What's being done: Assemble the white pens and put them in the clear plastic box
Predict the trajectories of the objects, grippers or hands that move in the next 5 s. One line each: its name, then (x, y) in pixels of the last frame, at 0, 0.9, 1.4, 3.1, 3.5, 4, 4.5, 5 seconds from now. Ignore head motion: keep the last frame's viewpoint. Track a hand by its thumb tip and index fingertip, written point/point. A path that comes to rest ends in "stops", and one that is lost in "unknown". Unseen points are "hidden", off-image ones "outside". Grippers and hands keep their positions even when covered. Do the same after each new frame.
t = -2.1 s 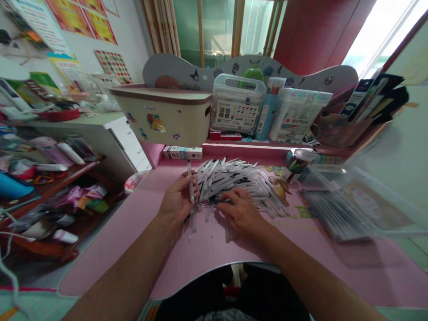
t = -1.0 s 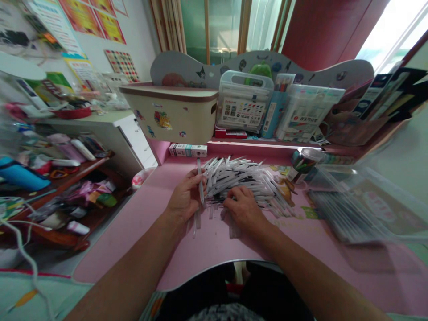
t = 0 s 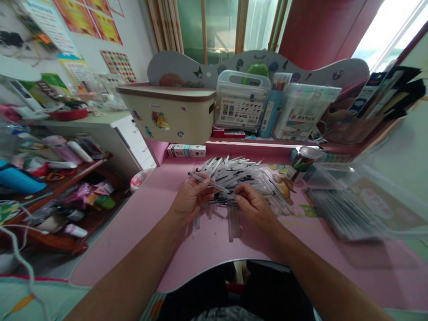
white pen: (206, 182) (215, 186) (222, 190) hidden hidden hidden hidden hidden
left hand: (212, 180)/(206, 179) (221, 186)/(217, 185) (225, 190)/(221, 189) (224, 191)/(223, 187) (226, 191)/(223, 189) (211, 184)/(214, 182) (210, 187)/(213, 187) (190, 190)/(194, 190)
right hand: (237, 197)/(235, 199) (235, 198)/(238, 199) (236, 200)/(238, 200) (360, 201)/(373, 208) (335, 179)/(342, 185) (271, 190)/(265, 189) (270, 194)/(265, 192) (271, 194)/(265, 195)

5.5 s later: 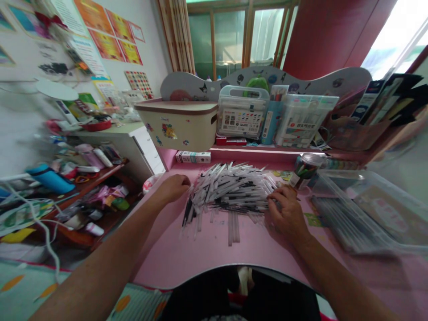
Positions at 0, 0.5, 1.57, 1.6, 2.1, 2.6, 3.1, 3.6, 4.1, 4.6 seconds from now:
white pen: hidden hidden hidden hidden (224, 184) (218, 217) (213, 215) (212, 215) (215, 214) (218, 217)
left hand: (187, 188)/(189, 189) (193, 193)/(193, 194) (189, 171)/(189, 171) (189, 169)/(189, 170) (219, 174)/(214, 178) (226, 188)/(225, 182) (230, 191)/(232, 188) (230, 193)/(233, 192) (233, 199)/(235, 197) (237, 207)/(239, 206)
right hand: (270, 200)/(266, 201) (271, 200)/(266, 201) (271, 199)/(267, 200) (271, 199)/(267, 201) (260, 210)/(254, 210) (258, 208)/(255, 210) (256, 209)/(254, 213) (251, 216)/(251, 221) (278, 195)/(278, 196) (278, 192)/(280, 194)

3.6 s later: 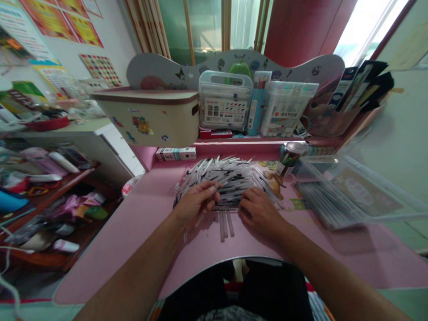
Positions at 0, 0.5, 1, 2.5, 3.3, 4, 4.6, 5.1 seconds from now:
white pen: (202, 214) (205, 213) (208, 216) (213, 222) (218, 220) (221, 216) stops
left hand: (219, 189)/(222, 187) (223, 195)/(225, 192) (228, 203)/(229, 201) (228, 206)/(235, 200) (232, 209)/(238, 203) (234, 211)/(233, 205) (235, 213)/(233, 207) (236, 217)/(234, 209)
right hand: (242, 209)/(243, 213) (267, 185)/(267, 186) (267, 182)/(269, 184) (270, 189)/(262, 186) (271, 182)/(270, 175) (238, 205)/(238, 200) (239, 207)/(238, 205) (238, 205)/(238, 206)

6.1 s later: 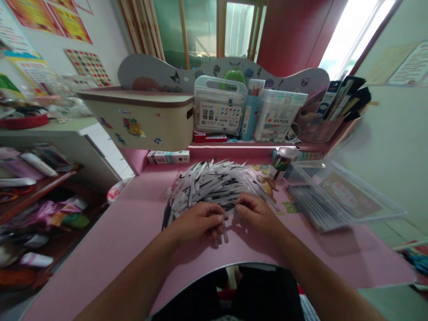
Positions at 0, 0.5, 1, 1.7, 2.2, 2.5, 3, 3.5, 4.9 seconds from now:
white pen: (219, 219) (220, 219) (222, 218) (212, 207) (191, 196) (192, 198) (195, 195) (188, 186) (212, 196)
left hand: (229, 219)/(226, 221) (230, 221)/(227, 223) (229, 221)/(227, 223) (220, 204)/(220, 205) (187, 179)/(189, 180) (188, 180)/(189, 181) (192, 183)/(192, 179) (193, 185)/(194, 185) (219, 198)/(216, 198)
right hand: (235, 207)/(240, 212) (235, 206)/(240, 214) (236, 209)/(239, 213) (241, 198)/(245, 210) (215, 195)/(218, 185) (213, 192)/(217, 183) (218, 192)/(219, 192) (222, 196)/(225, 199) (222, 213)/(220, 216)

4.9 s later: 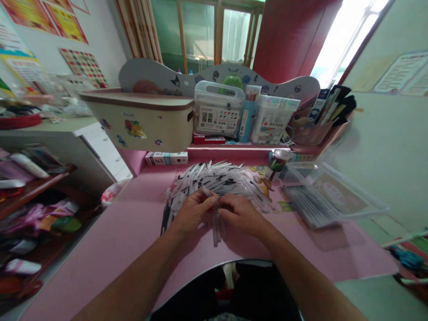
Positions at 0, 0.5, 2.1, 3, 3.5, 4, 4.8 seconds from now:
white pen: (211, 196) (318, 160) hidden hidden hidden hidden hidden
white pen: hidden hidden hidden (194, 209) (199, 203) (209, 199) (186, 188)
left hand: (218, 197)/(215, 197) (222, 201)/(219, 195) (219, 201)/(216, 196) (203, 188)/(203, 188) (210, 195)/(210, 192) (218, 202)/(217, 198) (192, 183)/(192, 186)
right hand: (221, 212)/(219, 215) (321, 179)/(317, 175) unknown

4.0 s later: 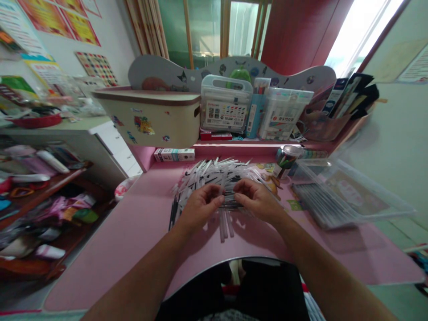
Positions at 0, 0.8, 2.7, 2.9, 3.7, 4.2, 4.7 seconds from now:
white pen: (215, 195) (193, 183) (194, 180) (194, 180) (195, 180) (209, 186) (213, 188)
left hand: (225, 198)/(224, 194) (199, 179)/(199, 182) (194, 179)/(197, 179) (194, 179)/(197, 179) (195, 179)/(197, 180) (209, 183)/(209, 183) (211, 185)/(211, 185)
right hand: (234, 199)/(235, 196) (239, 208)/(239, 208) unknown

